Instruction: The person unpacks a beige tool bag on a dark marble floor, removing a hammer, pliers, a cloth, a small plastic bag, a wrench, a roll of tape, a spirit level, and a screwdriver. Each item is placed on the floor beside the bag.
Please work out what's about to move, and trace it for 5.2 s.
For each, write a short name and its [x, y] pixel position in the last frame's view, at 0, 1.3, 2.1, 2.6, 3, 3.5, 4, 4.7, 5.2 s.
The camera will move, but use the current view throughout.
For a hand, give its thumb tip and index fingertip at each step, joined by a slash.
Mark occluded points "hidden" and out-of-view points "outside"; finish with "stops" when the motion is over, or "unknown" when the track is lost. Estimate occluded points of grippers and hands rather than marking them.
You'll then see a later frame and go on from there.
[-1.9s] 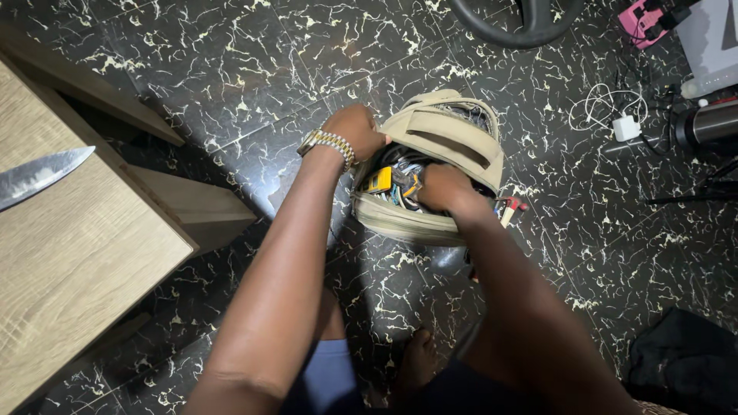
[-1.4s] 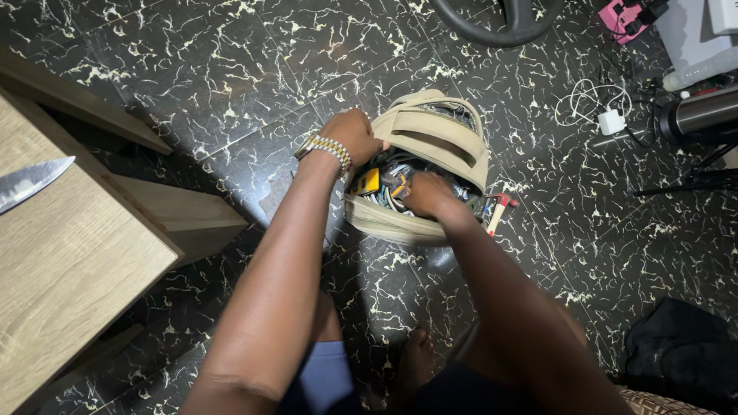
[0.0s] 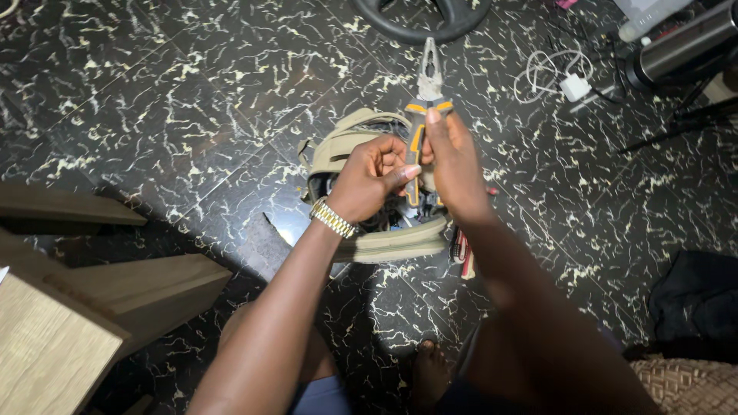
beige tool bag: [375, 190] [375, 190] [375, 190] [378, 179] [345, 177] [301, 181] [264, 194] stops
pliers with orange and black handles: [429, 121] [493, 231] [487, 224] [465, 215] stops
small clear plastic bag with black parts: [367, 189] [367, 189] [367, 189] [367, 189] [367, 189] [357, 182] [348, 176] [346, 183] [350, 156]
left hand: [420, 170]/[415, 163] [431, 249]/[451, 218] [419, 240]/[443, 219] [379, 177]/[378, 177] [359, 140]/[366, 136] [346, 150]/[354, 148] [364, 238]/[347, 232] [338, 190]/[319, 202] [283, 104]/[310, 153]
right hand: [433, 110]/[421, 131] [481, 240]/[501, 224] [479, 241]/[501, 216] [437, 135]/[425, 141] [361, 252]/[358, 251] [365, 216]/[356, 209] [367, 194]/[359, 167] [373, 188]/[363, 176] [392, 138]/[386, 136]

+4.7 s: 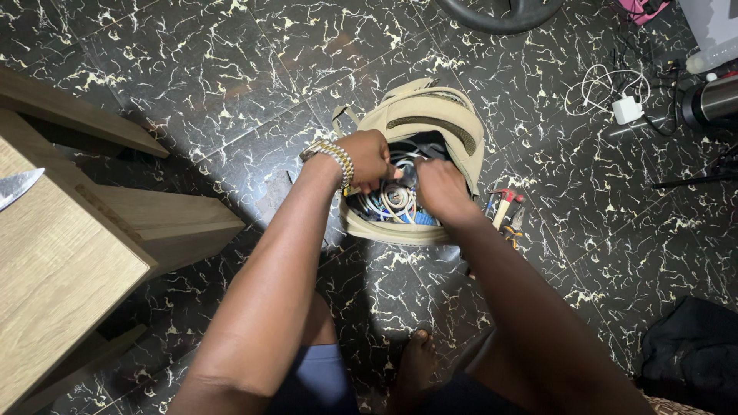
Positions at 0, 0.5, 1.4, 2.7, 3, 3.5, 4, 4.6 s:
small clear plastic bag with black parts: [413, 171] [458, 149] [464, 116] [467, 113] [467, 120] [470, 125] [477, 132] [481, 133]
left hand: [400, 176]/[377, 182] [388, 73]/[395, 132] [441, 128]/[450, 105] [412, 106]/[476, 93] [410, 100]/[480, 101] [424, 120]/[483, 91] [449, 180]/[493, 77] [490, 197]/[495, 51]
right hand: [428, 181]/[419, 167] [489, 140]/[480, 136] [495, 134]/[507, 85] [524, 137]/[538, 84] [516, 133]/[522, 106] [516, 135]/[524, 108] [498, 159]/[514, 90] [490, 191]/[521, 68]

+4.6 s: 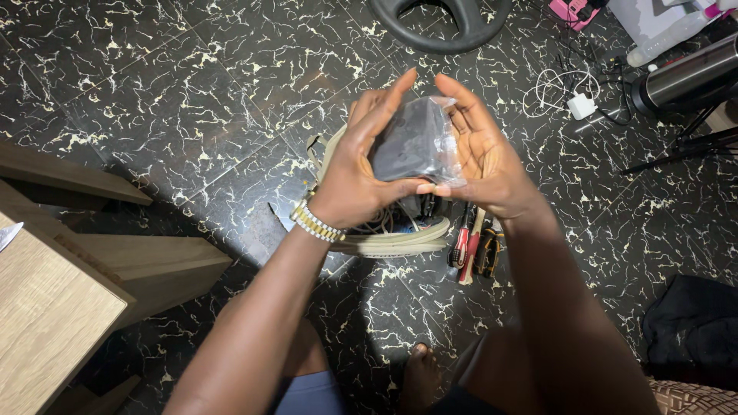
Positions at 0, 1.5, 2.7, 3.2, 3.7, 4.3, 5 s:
beige tool bag: [383, 213] [383, 213] [383, 213] [394, 192] [400, 189] [398, 194] [391, 196]
small clear plastic bag with black parts: [417, 143] [468, 228] [474, 204] hidden hidden hidden hidden
left hand: [437, 199]/[409, 72] [439, 293]/[462, 251] [442, 223]/[442, 221] [387, 185]/[373, 191] [381, 208]/[365, 206] [383, 202]/[367, 202] [392, 203]/[377, 206]
right hand: [440, 193]/[443, 80] [476, 225]/[480, 222] [504, 136]/[489, 126] [421, 209]/[404, 197] [441, 224]/[436, 216] [435, 225]/[435, 214] [448, 209]/[443, 209]

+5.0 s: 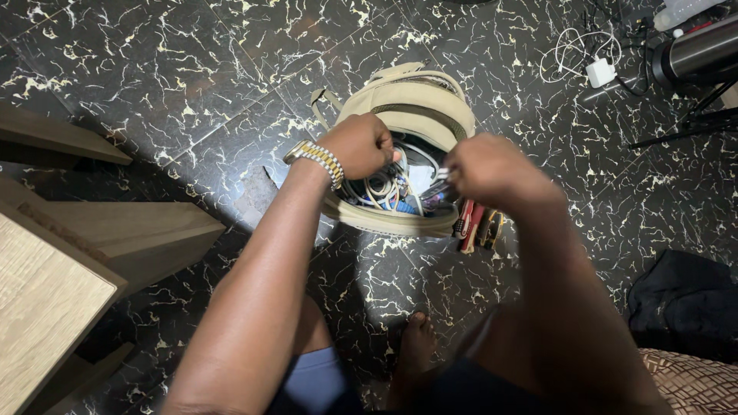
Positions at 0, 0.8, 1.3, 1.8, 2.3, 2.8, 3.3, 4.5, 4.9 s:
silver adjustable wrench: [438, 184] [483, 125] [469, 121] [565, 106] [540, 85] [443, 66] [434, 77] [632, 146] [632, 148]
left hand: [398, 158]/[380, 160] [443, 135]/[431, 161] [461, 118]/[470, 171] [502, 187]/[494, 199] [490, 182]/[478, 189] [446, 85]/[459, 56] [429, 73]/[460, 60] [483, 296]/[494, 276] [469, 266]/[473, 246]
right hand: [457, 172]/[451, 171] [581, 64]/[535, 92] [498, 94]/[504, 59] [618, 65]/[604, 49] [546, 72]/[514, 79] [451, 118]/[449, 91] [442, 124]/[455, 81] [676, 107]/[661, 104] [643, 101]/[630, 113]

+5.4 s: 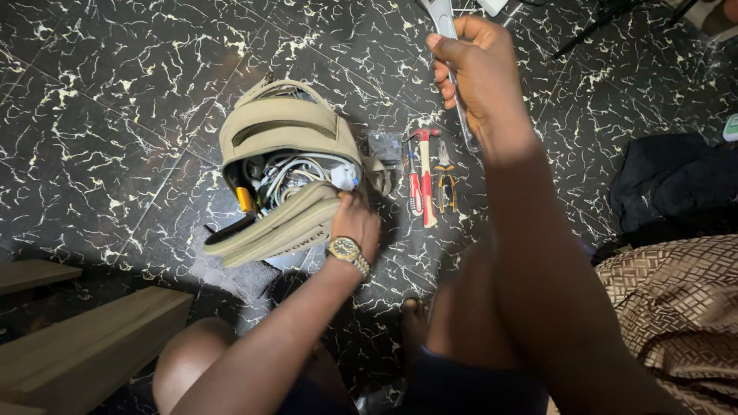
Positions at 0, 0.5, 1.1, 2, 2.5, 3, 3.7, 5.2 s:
beige tool bag: [288, 173] [268, 164] [270, 167] [270, 167] [270, 167] [270, 167] [270, 167] [235, 179]
pliers with orange and black handles: [445, 178] [445, 178] [445, 178] [445, 178] [445, 178] [429, 176] [408, 170] [408, 170]
silver adjustable wrench: [454, 69] [472, 75] [495, 116] [468, 168] [461, 169] [446, 165] [440, 171] [368, 172]
red and cream claw hammer: [426, 176] [426, 176] [426, 176] [426, 176] [426, 176] [414, 179] [388, 167] [388, 167]
red-handled screwdriver: [414, 184] [414, 184] [414, 184] [414, 184] [414, 184] [398, 191] [377, 184] [377, 184]
left hand: [371, 222]/[363, 222] [343, 209]/[343, 215] [371, 254]/[371, 238] [379, 273]/[389, 255] [383, 270]/[394, 253] [385, 271]/[393, 254] [380, 269]/[389, 254] [297, 237]/[280, 201]
right hand: [431, 38]/[433, 46] [448, 41]/[451, 49] [490, 119]/[487, 119] [460, 181]/[467, 178] [452, 183]/[462, 177] [437, 179]/[449, 171] [432, 177]/[444, 174] [405, 135]/[405, 133]

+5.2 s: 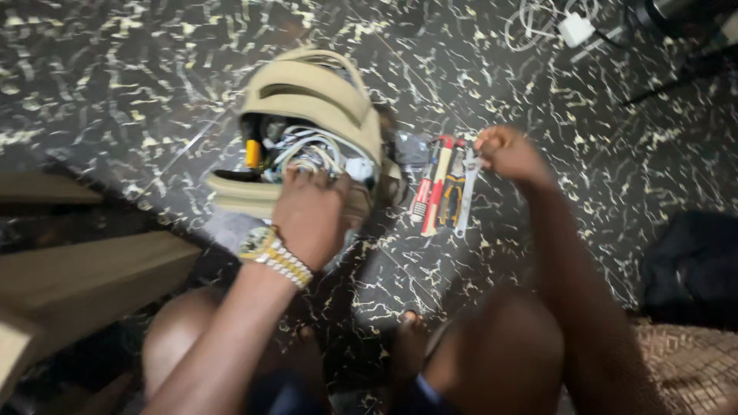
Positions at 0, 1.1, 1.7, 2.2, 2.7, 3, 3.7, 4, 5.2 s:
beige tool bag: [306, 138] [287, 138] [286, 140] [282, 145] [245, 176] stops
roll of black tape: hidden hidden [303, 169] [299, 174] [270, 112] [276, 116] [266, 112] [261, 116] [273, 141]
left hand: [353, 219]/[348, 177] [302, 194]/[291, 201] [246, 130]/[250, 152] [243, 127]/[250, 144] [234, 123]/[269, 126] [247, 127]/[274, 113] [257, 133]/[256, 124] [242, 128]/[249, 129] [243, 131]/[277, 119]
right hand: [473, 150]/[473, 148] [334, 165]/[320, 155] [303, 187]/[303, 173] [303, 161]/[305, 164] [291, 116]/[283, 126] [299, 126]/[292, 116] [273, 155]/[260, 131] [265, 163]/[256, 137] [294, 134]/[281, 107]

